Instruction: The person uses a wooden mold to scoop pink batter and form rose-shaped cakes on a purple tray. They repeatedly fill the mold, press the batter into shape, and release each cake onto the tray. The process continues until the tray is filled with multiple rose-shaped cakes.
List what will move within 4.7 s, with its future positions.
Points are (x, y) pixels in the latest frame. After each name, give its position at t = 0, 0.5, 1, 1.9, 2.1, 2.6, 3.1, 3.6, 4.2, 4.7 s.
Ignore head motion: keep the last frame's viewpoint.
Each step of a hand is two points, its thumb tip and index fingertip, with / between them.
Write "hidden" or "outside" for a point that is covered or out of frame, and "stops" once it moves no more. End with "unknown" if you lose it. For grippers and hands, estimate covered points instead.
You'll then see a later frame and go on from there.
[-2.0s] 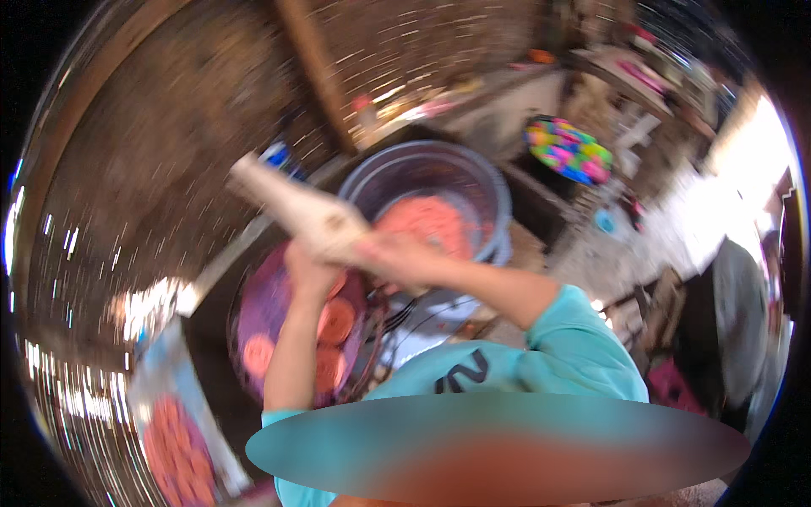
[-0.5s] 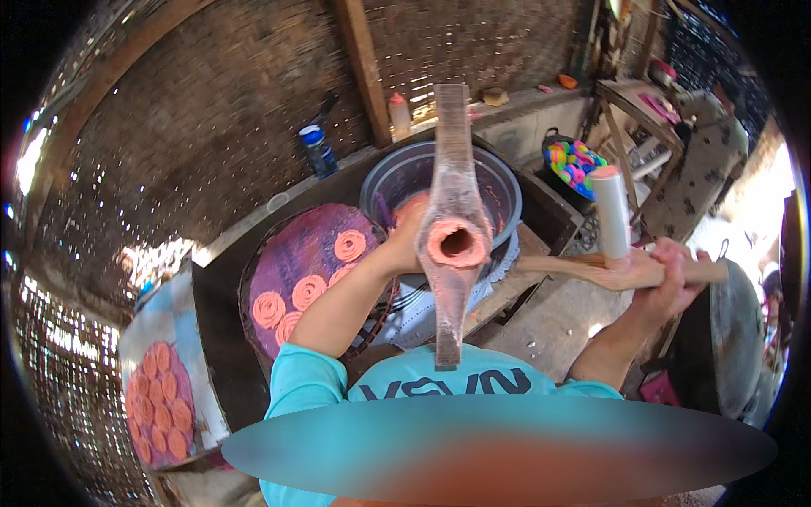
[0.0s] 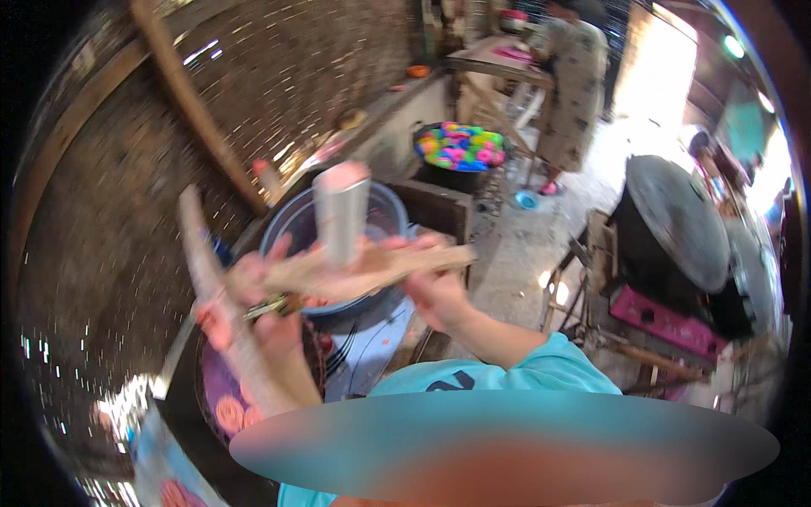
dark wooden mold with metal tube: (223, 317) (238, 353) (235, 349) (267, 310) (270, 310) (277, 305) (278, 306) (285, 303) (286, 307) (178, 409)
wooden plunger with white piston: (347, 269) (334, 348) (331, 343) (283, 243) (287, 243) (301, 237) (307, 232) (328, 231) (330, 239) (157, 428)
left hand: (254, 317)/(252, 275) (283, 369)/(271, 353) (281, 365)/(268, 348) (257, 285)/(290, 245) (264, 283)/(292, 246) (275, 280)/(312, 250) (277, 280)/(309, 253) (290, 277)/(318, 254) (293, 281)/(315, 254) (163, 423)/(158, 385)
right hand: (413, 282)/(413, 250) (405, 323)/(395, 283) (378, 328)/(366, 303) (333, 307)/(333, 280) (333, 308)/(333, 282) (336, 305)/(349, 282) (336, 307)/(347, 280) (337, 305)/(352, 280) (344, 302)/(355, 282) (473, 224)/(465, 220)

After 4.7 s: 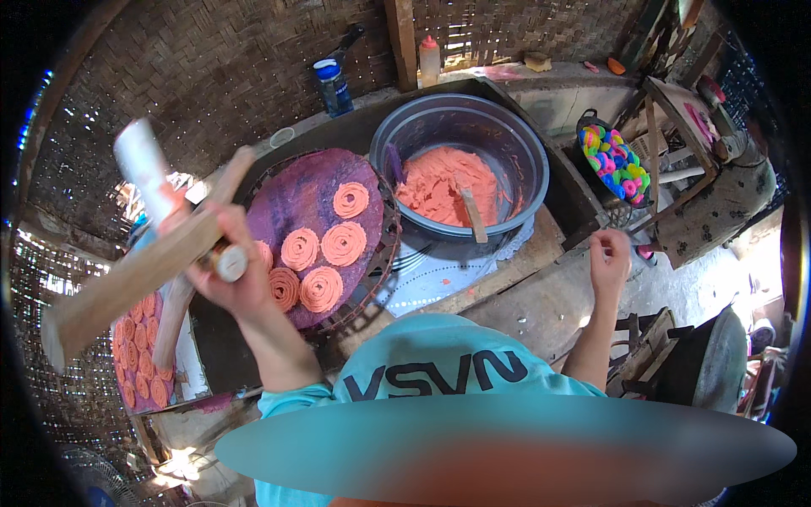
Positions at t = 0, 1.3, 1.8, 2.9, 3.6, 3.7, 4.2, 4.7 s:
dark wooden mold with metal tube: (203, 241) (177, 427) (187, 434) (267, 212) (444, 185) (443, 188) (423, 177) (442, 163)
wooden plunger with white piston: (165, 253) (148, 399) (157, 406) (353, 243) (421, 231) (419, 232) (420, 227) (421, 211)
flat wooden spatula: (474, 214) (486, 136) (476, 142) (535, 151) (528, 143) (527, 164) (527, 150) (521, 112)
left hand: (176, 250)/(193, 206) (161, 411)/(147, 374) (159, 424)/(139, 385) (304, 188)/(289, 172) (450, 183)/(440, 158) (448, 183)/(439, 158) (432, 164)/(423, 150) (453, 160)/(432, 128)
right hand: (601, 246)/(597, 237) (509, 144)/(501, 139) (478, 149)/(474, 147) (555, 164)/(549, 173) (504, 160)/(488, 141) (499, 173)/(480, 162) (564, 154)/(575, 134) (492, 138)/(491, 121)

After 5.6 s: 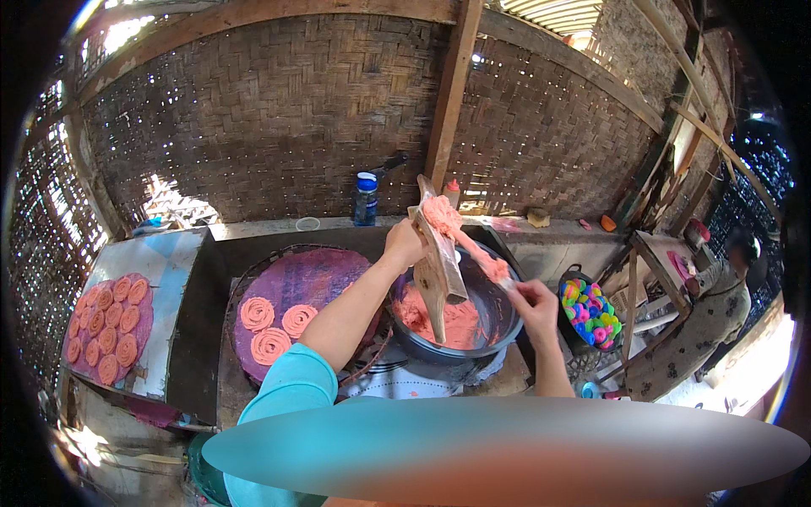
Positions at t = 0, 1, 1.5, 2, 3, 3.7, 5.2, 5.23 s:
dark wooden mold with metal tube: (438, 241) (444, 252) (418, 244) (333, 199) (352, 269) (382, 308) (366, 256) (366, 255)
wooden plunger with white piston: (430, 285) (429, 301) (420, 303) (371, 279) (461, 320) (435, 313) (388, 222) (387, 222)
flat wooden spatula: (494, 270) (490, 264) (490, 264) (484, 291) (470, 341) stops
left hand: (441, 240)/(429, 228) (443, 250)/(439, 247) (434, 270)/(437, 253) (355, 228)/(357, 206) (373, 320)/(384, 249) (393, 349)/(398, 304) (304, 191)/(321, 181) (302, 191)/(319, 182)
right hand: (510, 288)/(513, 284) (490, 269)/(499, 266) (497, 276)/(504, 274) (460, 312)/(472, 308) (427, 368)/(476, 303) (403, 363)/(439, 312) (425, 231)/(399, 256) (424, 231)/(398, 255)

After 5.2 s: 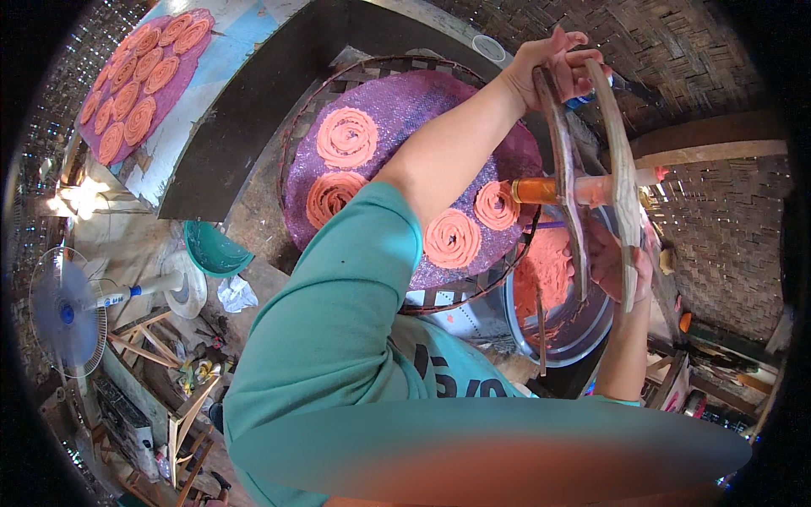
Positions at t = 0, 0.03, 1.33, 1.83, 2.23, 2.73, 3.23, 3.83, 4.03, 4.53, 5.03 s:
dark wooden mold with metal tube: (561, 188) (561, 186) (582, 249) (567, 224) (581, 218) (591, 229) (595, 234) (573, 223) (595, 234) (520, 158) (512, 142)
wooden plunger with white piston: (623, 188) (622, 186) (627, 289) (598, 263) (609, 258) (621, 266) (625, 273) (620, 261) (666, 264) (583, 157) (566, 132)
left hand: (556, 28)/(582, 38) (551, 25)/(579, 36) (582, 24)/(662, 85) (545, 176)/(539, 200) (537, 174)/(510, 186) (516, 177)/(511, 167) (500, 184)/(491, 175) (552, 49)/(593, 104) (644, 8)/(736, 82) outside/(536, 5) outside
right hand: (643, 252)/(585, 213) (641, 250)/(584, 210) (600, 358)/(591, 296) (583, 338)/(573, 274) (588, 329)/(582, 264) (597, 337)/(584, 276) (601, 339)/(592, 275) (595, 339)/(578, 264) (623, 329)/(568, 244) (605, 203)/(548, 182) (586, 196)/(546, 182)

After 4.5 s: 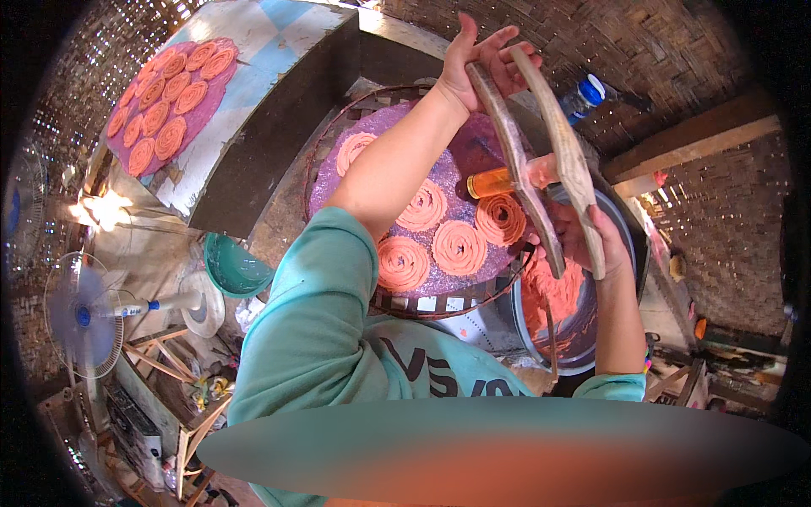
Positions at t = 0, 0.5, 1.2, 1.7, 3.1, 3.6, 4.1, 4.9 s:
dark wooden mold with metal tube: (516, 174) (506, 158) (514, 142) (507, 175) (539, 143) (460, 119) (444, 124) (442, 98)
wooden plunger with white piston: (572, 166) (552, 145) (568, 152) (560, 181) (578, 148) (504, 104) (470, 106) (483, 88)
left hand: (451, 16)/(520, 33) (402, 10)/(467, 15) outside outside/(465, 16) (470, 158)/(457, 155) outside (362, 8)/(381, 27) outside
right hand: (596, 206)/(544, 194) (575, 200)/(542, 194) (589, 228)/(567, 198) (574, 249)/(556, 231) (580, 202)/(560, 196) (540, 132)/(496, 159) (505, 128)/(485, 162) (525, 128)/(526, 157)

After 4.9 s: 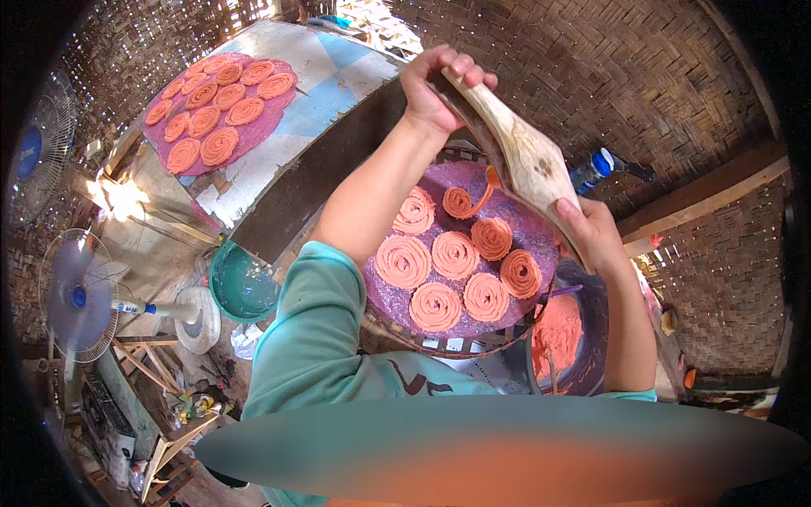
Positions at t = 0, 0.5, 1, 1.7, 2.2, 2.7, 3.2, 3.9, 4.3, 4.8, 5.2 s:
dark wooden mold with metal tube: (498, 169) (488, 187) (497, 139) (509, 191) (499, 171) (505, 161) (543, 184) (600, 202) (612, 360) (500, 306) (477, 333)
wooden plunger with white piston: (531, 165) (523, 184) (539, 135) (539, 198) (529, 179) (532, 172) (568, 191) (633, 205) (703, 402) (619, 478) (611, 399)
left hand: (440, 50)/(438, 65) (431, 64)/(430, 82) outside (472, 57)/(497, 72) (500, 99)/(517, 120) (488, 152)/(487, 164) (469, 159)/(450, 161) (608, 194)/(596, 171) (586, 347)/(593, 335) (508, 354)/(534, 325) (502, 356)/(553, 305)
right hand: (557, 200)/(551, 222) (545, 215)/(540, 243) (560, 174)/(542, 200) (550, 232)/(543, 236) (541, 218)/(533, 222) (541, 208)/(533, 216) (572, 228)/(555, 233) (629, 242)/(626, 231) (663, 387)/(727, 374) (672, 498)/(691, 486) (599, 454)/(637, 429)

